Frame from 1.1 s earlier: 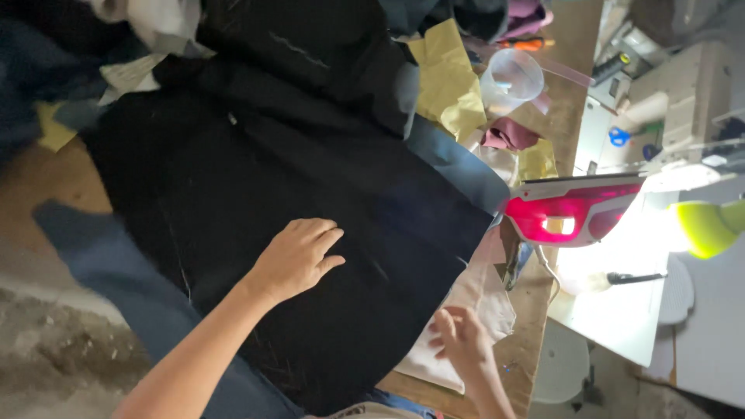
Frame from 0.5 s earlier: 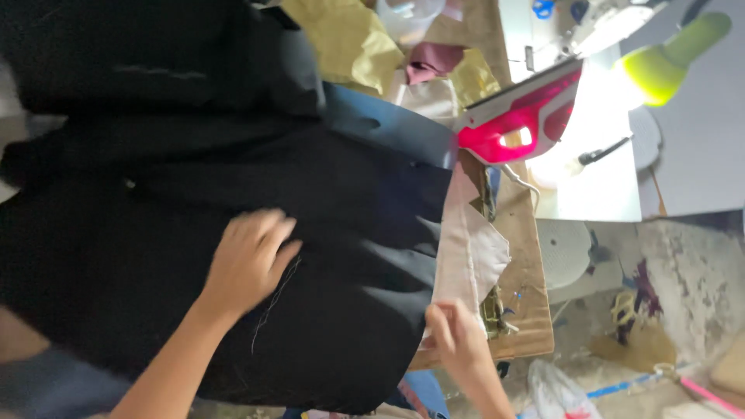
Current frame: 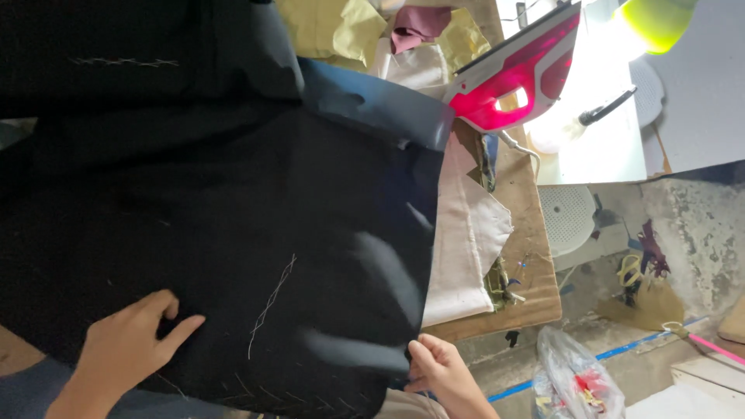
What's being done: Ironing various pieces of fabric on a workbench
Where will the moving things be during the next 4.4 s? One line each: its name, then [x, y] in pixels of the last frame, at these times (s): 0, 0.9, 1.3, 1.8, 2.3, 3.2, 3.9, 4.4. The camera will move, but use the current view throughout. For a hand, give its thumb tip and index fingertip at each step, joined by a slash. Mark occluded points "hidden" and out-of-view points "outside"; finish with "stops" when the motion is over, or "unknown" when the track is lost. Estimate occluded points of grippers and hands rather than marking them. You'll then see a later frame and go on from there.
large black fabric garment with blue lining: [215, 221] [219, 205] [227, 200] [243, 195] [250, 189] [231, 204] [222, 218] [222, 218]
black-handled brush: [607, 107] [607, 107] [607, 107] [607, 107] [607, 107] [607, 107] [607, 107] [629, 122]
left hand: [199, 323]/[173, 324] [375, 203]/[387, 176] [389, 204]/[396, 159] [435, 196]/[437, 185] [453, 184]/[441, 182] [391, 274]/[389, 219] [430, 254]/[436, 225] [441, 262]/[443, 251]
right hand: [411, 345]/[418, 363] [331, 327]/[332, 255] [338, 353]/[333, 279] [418, 298]/[417, 293] [442, 302]/[451, 320] [403, 272]/[423, 224] [578, 124]/[599, 110] [609, 99]/[599, 101]

